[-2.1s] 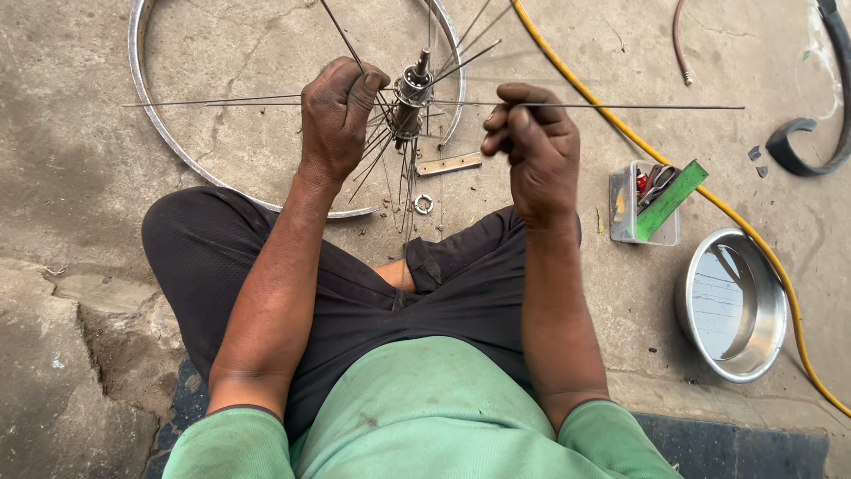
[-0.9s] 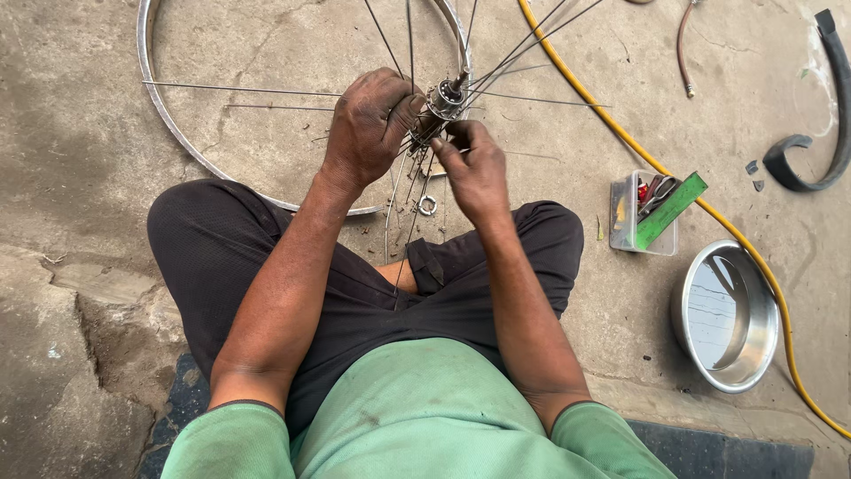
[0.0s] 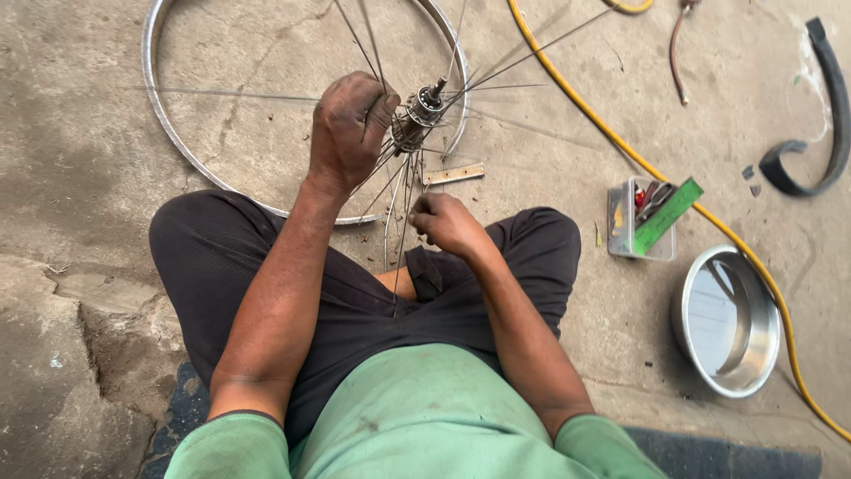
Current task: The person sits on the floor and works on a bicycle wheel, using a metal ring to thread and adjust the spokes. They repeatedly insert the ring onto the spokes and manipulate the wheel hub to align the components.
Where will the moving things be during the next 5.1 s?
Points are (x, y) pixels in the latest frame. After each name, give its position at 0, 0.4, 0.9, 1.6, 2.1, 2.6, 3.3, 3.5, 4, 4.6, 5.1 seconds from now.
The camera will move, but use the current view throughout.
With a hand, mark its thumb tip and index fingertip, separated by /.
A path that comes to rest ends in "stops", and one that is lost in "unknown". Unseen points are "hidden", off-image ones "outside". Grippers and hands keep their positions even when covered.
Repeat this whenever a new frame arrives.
metal bicycle wheel hub with spokes: (418, 118) (399, 117) (397, 118) (390, 140) (381, 139) (385, 145) (393, 131) (390, 134) (383, 134) (386, 128) (388, 136)
left hand: (391, 91)/(384, 108) (374, 87)/(368, 105) (371, 86)/(366, 104) (343, 75)/(356, 99) (334, 73)/(347, 99) (376, 94)/(373, 110) (388, 97)/(376, 110) (373, 84)/(368, 106) (360, 79)/(358, 107) (283, 59)/(308, 75) (270, 66)/(304, 80)
right hand: (411, 211)/(417, 216) (427, 158)/(429, 162) (412, 167)/(413, 175) (445, 149)/(431, 149) (561, 146)/(542, 108) (384, 89)/(413, 41) (361, 213)/(356, 198) (388, 204)/(392, 202) (382, 188)/(373, 190) (397, 221)/(402, 206) (425, 195)/(417, 200)

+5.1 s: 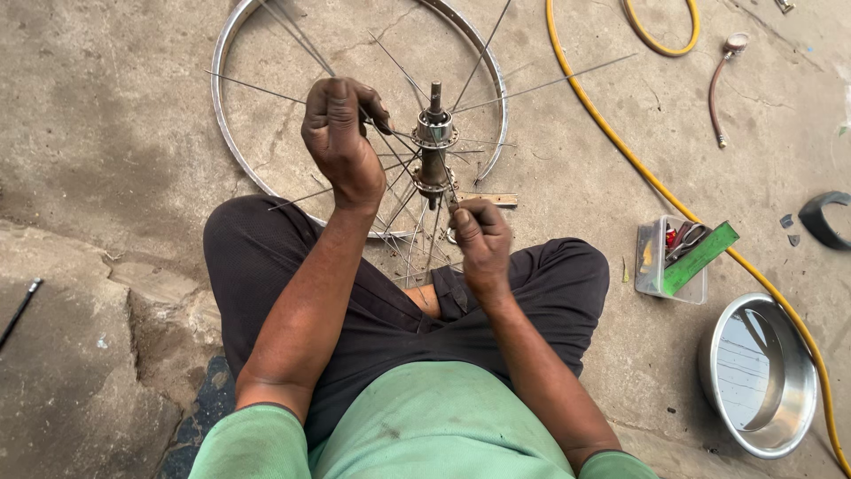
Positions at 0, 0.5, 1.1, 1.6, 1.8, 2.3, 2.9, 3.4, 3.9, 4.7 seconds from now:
metal bicycle wheel hub with spokes: (433, 154) (445, 158) (417, 137) (420, 139) (435, 145) (446, 152) (433, 183) (517, 161) (493, 162) (563, 141)
thin dark bicycle spoke: hidden hidden hidden hidden hidden (340, 81) hidden hidden (333, 146) (333, 146)
left hand: (338, 87)/(364, 100) (420, 107)/(426, 106) (367, 95)/(383, 97) (359, 89)/(382, 93) (374, 88)/(394, 91) (390, 88)/(397, 101) (286, 63)/(295, 59) (294, 54)/(257, 41) (462, 117)/(459, 124) (498, 233)/(495, 192)
right hand: (461, 212)/(453, 217) (470, 188)/(473, 185) (514, 185)/(479, 191) (414, 207)/(444, 151) (428, 195)/(447, 151) (463, 204)/(475, 163) (478, 229)/(467, 196) (556, 209)/(535, 191) (534, 210)/(516, 188) (582, 194)/(556, 180)

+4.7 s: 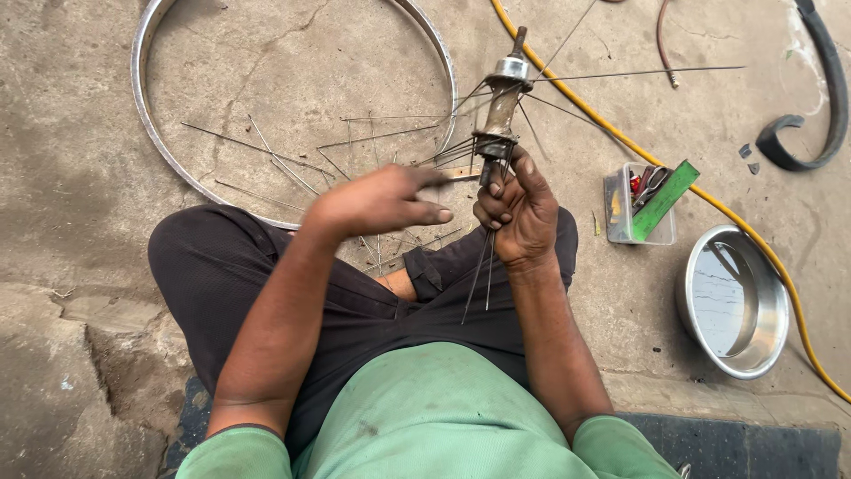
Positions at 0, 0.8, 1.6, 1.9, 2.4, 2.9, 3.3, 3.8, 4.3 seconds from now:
metal bicycle wheel hub with spokes: (503, 108) (543, 89) (559, 66) (591, 51) (522, 73) (526, 81) (503, 92) (411, 151) (404, 171)
left hand: (451, 213)/(446, 171) (448, 223)/(438, 217) (453, 194)/(450, 197) (409, 167)/(421, 149) (460, 174)/(452, 112) (398, 105)/(379, 74) (409, 138)/(394, 87) (455, 176)/(435, 85) (425, 131)/(413, 145)
right hand: (530, 160)/(503, 149) (558, 147)/(530, 133) (570, 137)/(547, 107) (595, 126)/(572, 99) (541, 143)/(518, 113) (539, 144)/(521, 120) (515, 145)/(501, 128) (440, 178)/(424, 170) (437, 179)/(413, 168)

